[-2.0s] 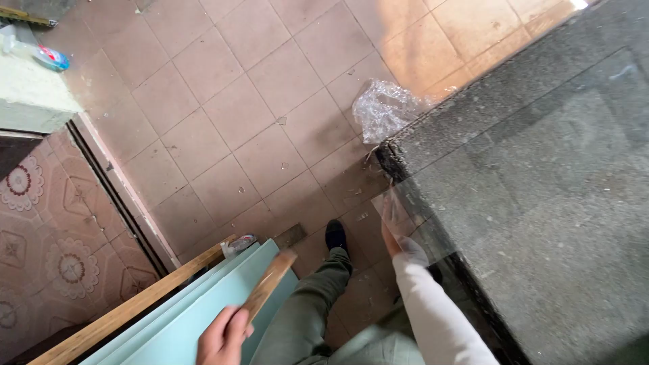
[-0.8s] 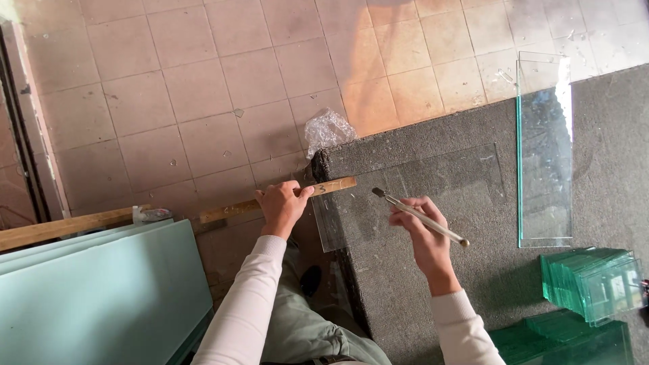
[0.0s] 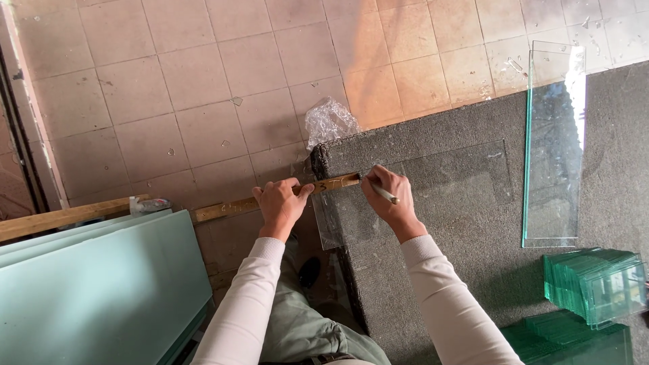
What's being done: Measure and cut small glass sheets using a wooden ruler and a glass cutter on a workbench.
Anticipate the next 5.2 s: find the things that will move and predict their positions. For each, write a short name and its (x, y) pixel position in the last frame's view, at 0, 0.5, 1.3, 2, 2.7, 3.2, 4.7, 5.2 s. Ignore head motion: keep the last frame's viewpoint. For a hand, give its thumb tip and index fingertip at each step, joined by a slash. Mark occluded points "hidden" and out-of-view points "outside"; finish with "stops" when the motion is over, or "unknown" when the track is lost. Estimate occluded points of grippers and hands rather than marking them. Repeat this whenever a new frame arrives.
wooden ruler: (278, 198) (289, 247) (284, 220) (282, 226) (286, 203) (287, 204) (312, 282) (293, 200)
glass cutter: (380, 190) (391, 249) (431, 315) (477, 292) (397, 191) (385, 201) (430, 293) (494, 244)
small clear glass piece: hidden hidden (403, 301) (428, 281) stops
small clear glass piece: hidden hidden hidden hidden hidden hidden (393, 286) (443, 277)
left hand: (311, 186)/(298, 193) (325, 235)/(311, 240) (302, 232)/(300, 230) (310, 210)/(297, 222) (318, 191)/(306, 198) (323, 194)/(307, 200) (342, 281)/(327, 276) (325, 191)/(313, 198)
right hand: (364, 182)/(369, 184) (377, 234)/(379, 241) (416, 314)/(398, 315) (470, 296)/(469, 304) (380, 182)/(375, 182) (373, 191)/(376, 195) (412, 306)/(409, 306) (475, 234)/(463, 239)

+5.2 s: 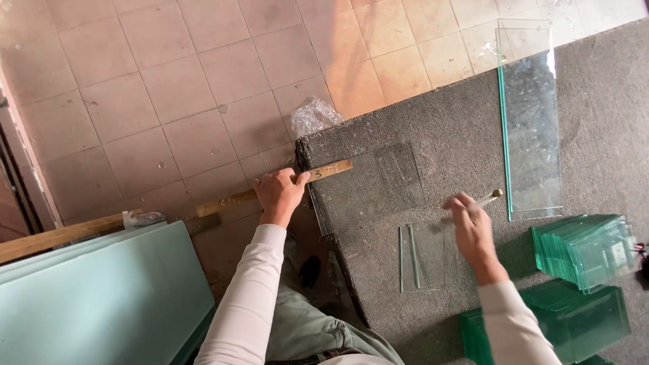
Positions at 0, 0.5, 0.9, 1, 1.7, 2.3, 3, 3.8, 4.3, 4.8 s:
wooden ruler: (275, 188) (274, 181) (272, 179) (272, 180) (297, 263) (261, 236) (273, 234) (268, 196) stops
glass cutter: (471, 208) (376, 164) (366, 168) (366, 169) (409, 230) (383, 214) (480, 236) (367, 191) (410, 177) (362, 177)
clear glass sheet: (366, 189) (366, 189) (366, 189) (366, 189) (366, 189) (359, 202) (364, 202) (337, 200) (342, 199) (342, 199)
small clear glass piece: hidden hidden hidden hidden hidden (294, 215) (454, 254) (457, 233) stops
left hand: (305, 175)/(294, 184) (305, 169)/(294, 179) (304, 169)/(292, 178) (304, 169)/(292, 179) (334, 247)/(317, 254) (279, 224)/(276, 225) (292, 213)/(288, 223) (298, 181)/(289, 187) stops
right hand: (451, 200)/(441, 207) (362, 157)/(362, 161) (354, 161)/(358, 163) (354, 162)/(358, 164) (403, 222)/(399, 220) (390, 224)/(382, 204) (455, 248)/(465, 242) (358, 208)/(376, 195) (403, 164)/(391, 172) (350, 171)/(353, 173)

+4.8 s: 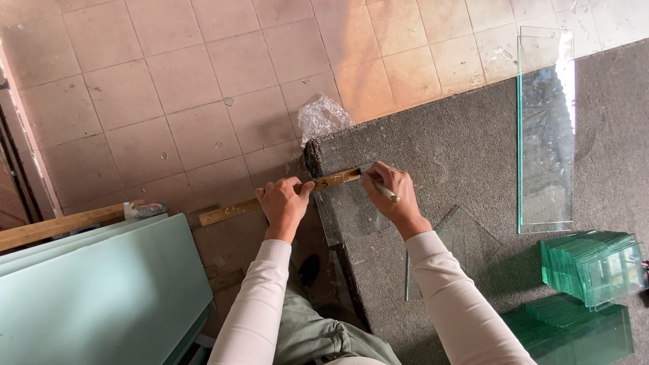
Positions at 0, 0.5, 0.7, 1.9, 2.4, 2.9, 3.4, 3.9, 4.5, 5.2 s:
wooden ruler: (280, 197) (295, 237) (302, 260) (270, 274) (258, 246) (356, 277) (376, 242) (389, 211) (388, 199) (388, 199)
glass cutter: (379, 187) (396, 239) (401, 259) (372, 301) outside outside (432, 345) stops
clear glass sheet: (352, 203) (352, 203) (352, 203) (325, 308) (301, 284) (409, 306) (436, 279) (433, 277) (445, 261) (478, 271)
small clear glass piece: (428, 268) (428, 268) (428, 268) (428, 268) (428, 268) (428, 268) (428, 268) (428, 268) (439, 261) (473, 270)
small clear glass piece: (443, 264) (443, 264) (443, 264) (443, 264) (443, 264) (443, 264) (443, 264) (443, 264) (444, 260) (476, 269)
small clear glass piece: (465, 241) (465, 241) (465, 241) (465, 241) (465, 241) (465, 241) (465, 241) (451, 242) (430, 254) (457, 261)
left hand: (311, 184)/(301, 191) (329, 225)/(313, 230) (338, 254)/(323, 260) (307, 311)/(306, 311) (283, 286)/(283, 285) (397, 298)/(401, 296) (425, 252)/(411, 239) (421, 276)/(402, 255) (455, 274)/(433, 269) (488, 245)/(487, 236)
right hand: (365, 178)/(368, 180) (383, 226)/(384, 233) (392, 255)/(394, 259) (382, 360)/outside unknown

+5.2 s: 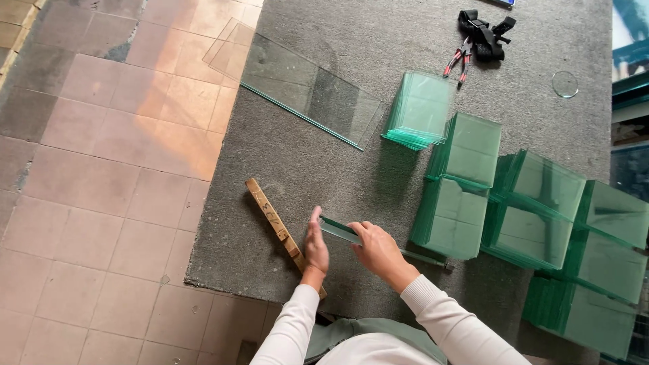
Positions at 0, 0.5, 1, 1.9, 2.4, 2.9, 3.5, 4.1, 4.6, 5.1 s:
wooden ruler: (287, 238) (287, 238) (287, 238) (287, 238) (287, 238) (287, 238) (287, 238) (287, 238) (297, 234) (380, 251)
clear glass sheet: (340, 229) (403, 197) (432, 88) (423, 96) (425, 96) (426, 101) stops
small clear glass piece: (340, 230) (404, 196) (433, 86) hidden hidden hidden hidden hidden hidden hidden
small clear glass piece: (340, 228) (405, 194) (433, 85) hidden hidden hidden hidden hidden hidden hidden
small clear glass piece: (341, 226) (403, 197) (432, 89) hidden hidden hidden hidden hidden hidden hidden
long clear glass strip: (294, 86) (294, 86) (294, 86) (294, 86) (294, 86) (294, 86) (303, 76) (303, 78) (226, 252) (280, 265)
left hand: (311, 222)/(318, 206) (296, 216)/(302, 201) (282, 217)/(279, 207) (417, 77)/(396, 75) (425, 69)/(403, 68) (418, 84)/(392, 54) (319, 105)/(302, 115) (273, 108)/(274, 108) (150, 285)/(156, 289) (262, 272)/(264, 276)
right hand: (353, 247)/(352, 231) (405, 170)/(400, 173) (446, 80)/(441, 84) (445, 92)/(460, 82) (446, 80)/(461, 74) (466, 93)/(486, 72) (323, 109)/(341, 80) (337, 121)/(344, 109) (316, 254)/(315, 232) (399, 308)/(394, 296)

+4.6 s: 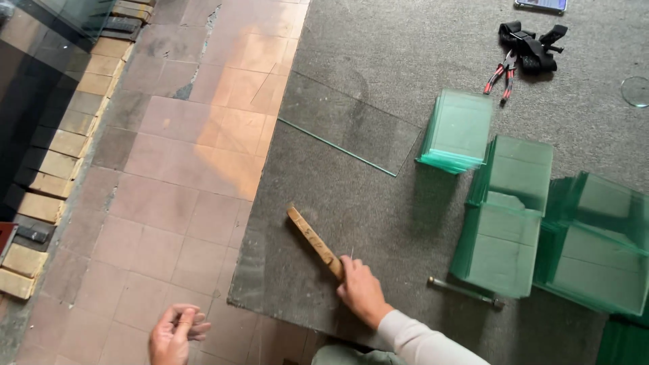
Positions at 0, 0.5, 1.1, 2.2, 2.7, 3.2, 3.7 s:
wooden ruler: (330, 260) (412, 295) (360, 340) outside outside outside outside
glass cutter: (465, 292) (465, 292) (465, 292) (400, 314) (309, 266) (310, 282) (307, 303)
long clear glass strip: (259, 279) (310, 294) (317, 281) stops
left hand: (190, 309)/(196, 313) (292, 300)/(294, 304) (347, 349)/(371, 352) outside outside (257, 363)/outside (261, 361)/outside
right hand: (343, 285)/(342, 262) (428, 351)/(424, 338) (409, 363)/(404, 349) (364, 361)/(374, 364) (273, 300)/(272, 299) (270, 321)/(267, 320) (269, 341)/(273, 339)

